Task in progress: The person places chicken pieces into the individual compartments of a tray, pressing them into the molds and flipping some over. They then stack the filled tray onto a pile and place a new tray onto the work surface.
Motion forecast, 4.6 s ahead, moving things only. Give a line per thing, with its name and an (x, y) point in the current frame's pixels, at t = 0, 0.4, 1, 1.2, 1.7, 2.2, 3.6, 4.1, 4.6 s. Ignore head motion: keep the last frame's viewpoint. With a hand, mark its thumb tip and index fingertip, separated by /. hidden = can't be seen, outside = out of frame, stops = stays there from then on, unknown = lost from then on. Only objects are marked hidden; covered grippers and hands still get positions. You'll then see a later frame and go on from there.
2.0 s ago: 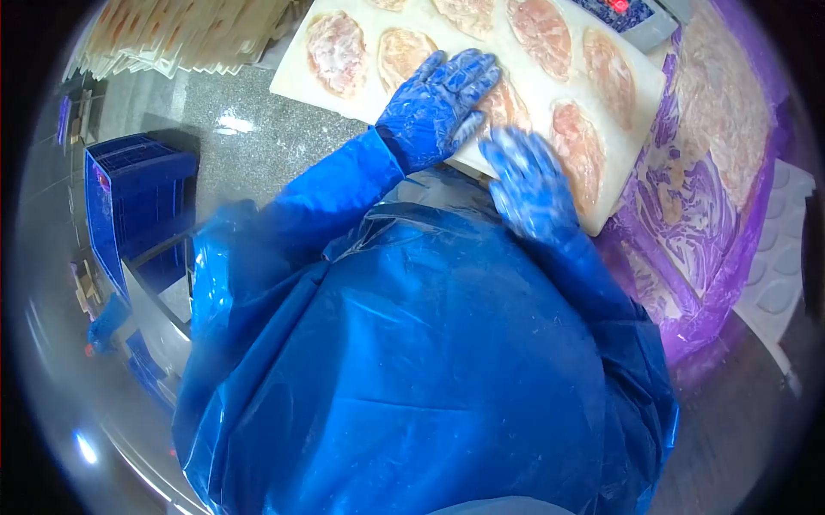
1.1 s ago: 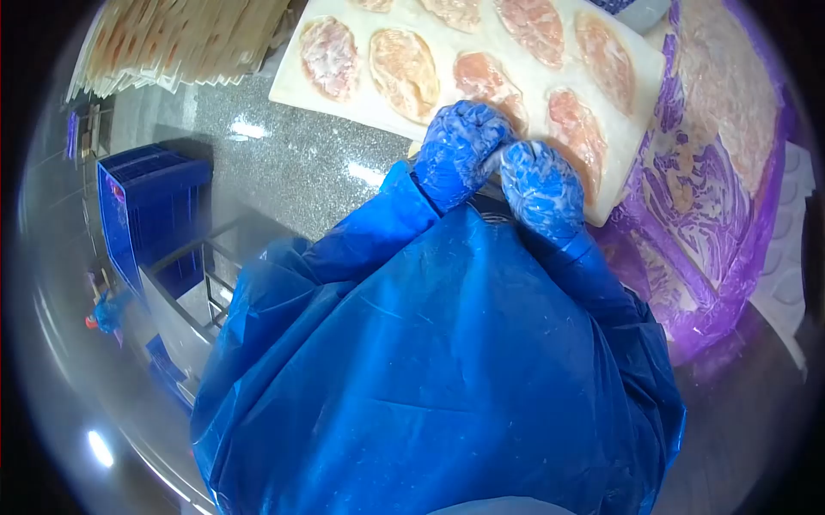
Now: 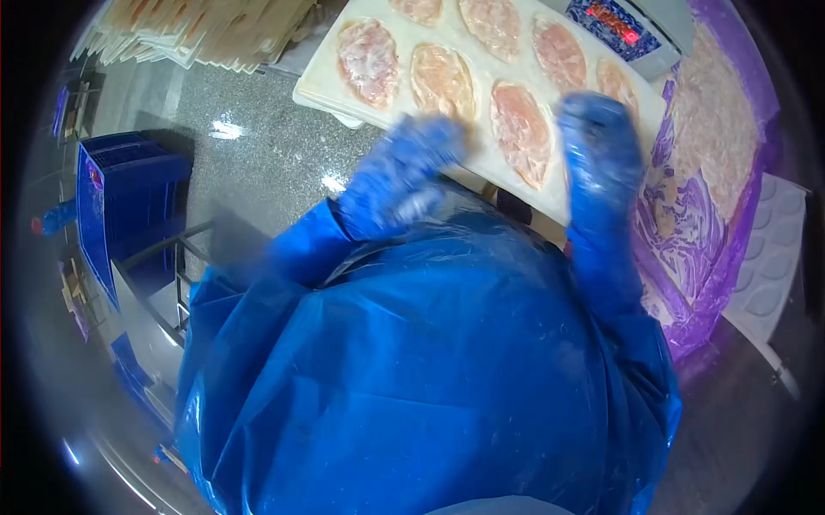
translucent mold tray filled with chicken: (511, 75) (511, 75) (511, 75) (511, 75) (508, 80) (518, 74) (487, 94) outside (655, 19)
left hand: (445, 204)/(463, 135) (505, 116)/(500, 65) (510, 124)/(499, 65) (497, 120)/(490, 58) unknown
right hand: (562, 121)/(561, 102) (481, 216)/(467, 189) (603, 197)/(588, 185) (630, 165)/(624, 151) (660, 107)/(664, 93) (713, 111)/(695, 119) (625, 190)/(618, 181) (722, 116)/(706, 102) (747, 156)/(725, 137)

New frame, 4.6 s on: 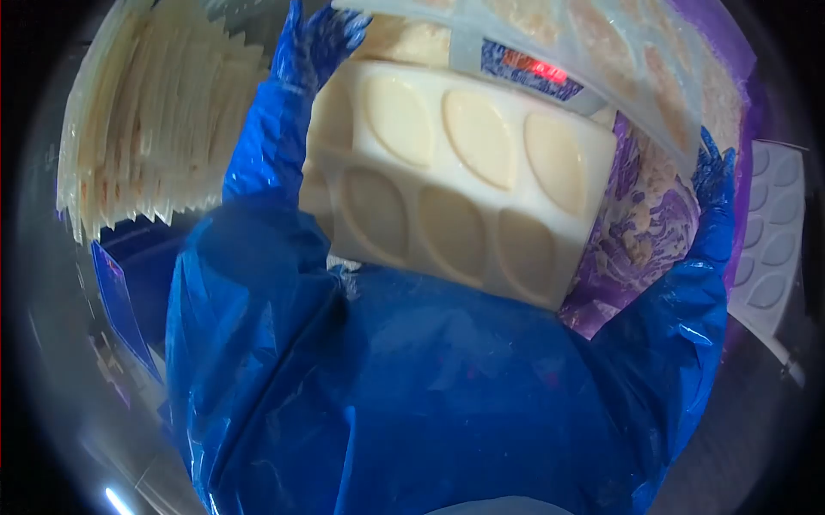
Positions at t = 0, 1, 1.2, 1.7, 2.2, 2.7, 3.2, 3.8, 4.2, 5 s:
translucent mold tray filled with chicken: (586, 32) hidden (74, 126) hidden hidden hidden hidden hidden hidden hidden
handful of raw chicken pieces: hidden hidden hidden hidden (646, 137) (642, 196) (446, 183) (437, 211) stops
raw chicken piece: hidden hidden hidden hidden hidden hidden hidden (467, 197) (477, 201) (557, 161)
left hand: (315, 6)/outside (82, 318)/(72, 238) (109, 300)/(109, 237) (499, 185)/(523, 154) (632, 136)/(665, 126) (643, 199)/(663, 184) (379, 216)/(396, 189) (461, 192)/(469, 172) (473, 194)/(484, 175) (523, 148)/(549, 140)

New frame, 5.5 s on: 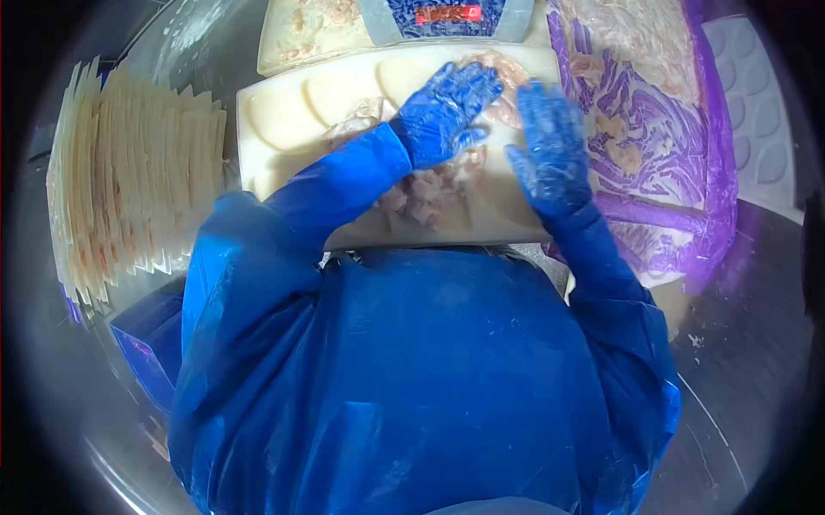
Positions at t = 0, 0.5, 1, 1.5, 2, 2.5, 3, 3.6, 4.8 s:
raw chicken piece: hidden (463, 172) (454, 189) (458, 151) (420, 90) (397, 72) hidden hidden (420, 92)
raw chicken piece: hidden hidden (343, 136) (325, 137) (322, 130) (320, 124) (325, 133) (310, 105) (313, 84)
left hand: (483, 125)/(505, 85) (363, 147)/(379, 108) (363, 182)/(372, 159) (437, 162)/(440, 133) (382, 105)/(402, 76) (320, 105)/(323, 85) (328, 143)/(321, 124) (292, 110)/(298, 91) (295, 98)/(303, 76)
right hand: (519, 149)/(529, 103) (494, 117)/(496, 77) (464, 198)/(461, 180) (470, 164)/(467, 145) (451, 158)/(438, 126) (391, 122)/(372, 85) (335, 128)/(318, 96) (340, 99)/(332, 81) (355, 93)/(338, 79)

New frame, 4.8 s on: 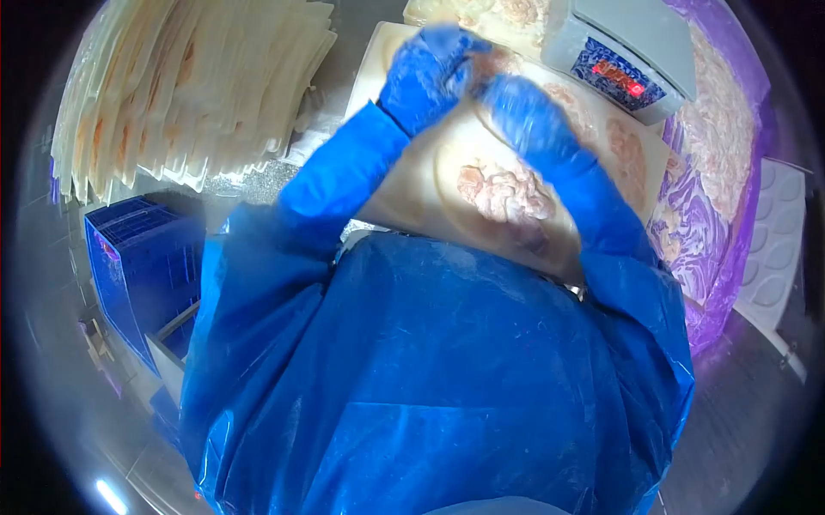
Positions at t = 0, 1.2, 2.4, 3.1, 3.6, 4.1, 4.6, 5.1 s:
raw chicken piece: (490, 67) (499, 100) stops
raw chicken piece: hidden hidden (545, 203) (586, 216) (595, 231) (599, 234) (595, 223) (602, 233)
left hand: (475, 71)/(494, 56) (562, 160)/(590, 143) (536, 198)/(544, 182) (594, 231)/(606, 219) (603, 223)/(613, 207) (578, 246)/(600, 240) (576, 279)/(601, 256) (519, 218)/(527, 194)
right hand: (519, 98)/(509, 75) (585, 120)/(579, 94) (562, 215)/(564, 200) (596, 229)/(597, 222) (650, 243)/(649, 235) (598, 291)/(599, 269) (593, 288)/(603, 263) (531, 238)/(535, 216)

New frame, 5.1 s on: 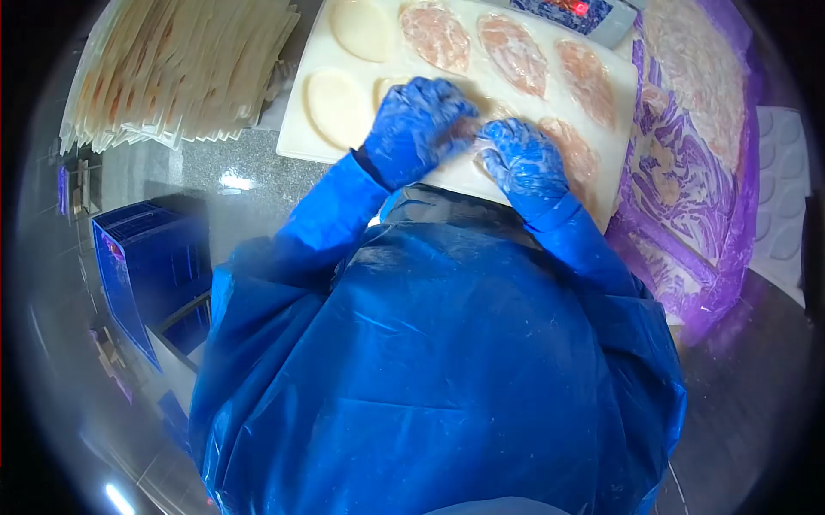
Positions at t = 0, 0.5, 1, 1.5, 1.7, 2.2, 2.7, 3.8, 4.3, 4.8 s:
raw chicken piece: (469, 133) (415, 74) (366, 20) (349, 26) (352, 13) (361, 26) stops
raw chicken piece: hidden (432, 127) (432, 127) (432, 127) (432, 127) (432, 127) (422, 123) (413, 129) (419, 105) (430, 104)
left hand: (463, 135)/(467, 109) (389, 49)/(403, 48) (296, 30)/(300, 17) (280, 26)/(279, 10) (331, 32)/(338, 13) (374, 45)/(361, 2) (402, 117)/(406, 91) (395, 113)/(401, 94) (399, 103)/(408, 87) (388, 76)/(404, 65)
right hand: (483, 159)/(483, 135) (440, 62)/(436, 58) outside (378, 21)/(389, 10) (361, 59)/(354, 26) (466, 76)/(463, 58) (424, 122)/(427, 100) (414, 133)/(418, 102) (421, 115)/(423, 98) (445, 142)/(441, 114)

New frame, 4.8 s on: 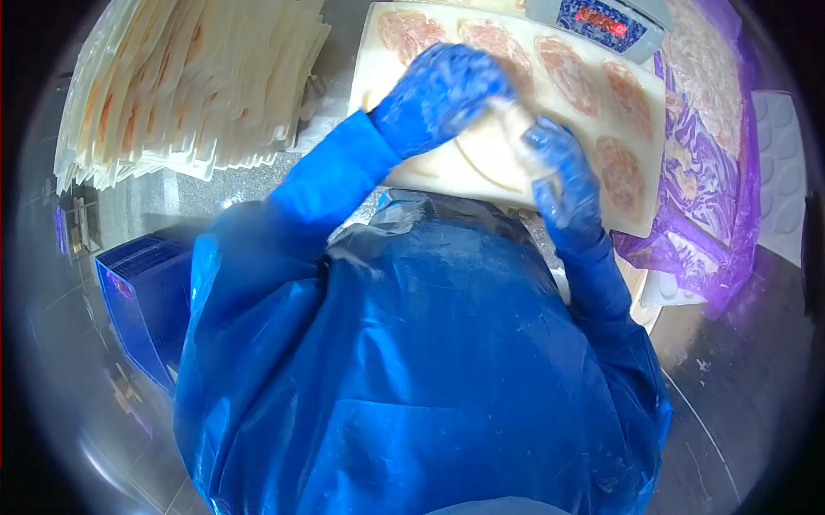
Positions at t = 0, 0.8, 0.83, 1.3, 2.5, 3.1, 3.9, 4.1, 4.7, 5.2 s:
raw chicken piece: (619, 175) (619, 175) (619, 175) (619, 175) (619, 175) (619, 172) (640, 192) (622, 172) (625, 185) (632, 184)
raw chicken piece: (518, 130) (491, 142) stops
left hand: (484, 102)/(500, 92) (456, 143)/(478, 130) (461, 143)/(485, 125) (480, 150)/(489, 101) (522, 165)/(531, 126) (625, 222)/(642, 213) (630, 191)/(645, 182) (620, 233)/(637, 218) (609, 204)/(632, 166) (609, 171)/(621, 126)
right hand: (544, 170)/(539, 144) (526, 145)/(515, 124) (524, 143)/(511, 123) (518, 212)/(509, 179) (717, 177)/(713, 163) (653, 218)/(656, 202) (696, 203)/(702, 192) (648, 205)/(650, 196) (628, 214)/(642, 175) (648, 203)/(666, 164)

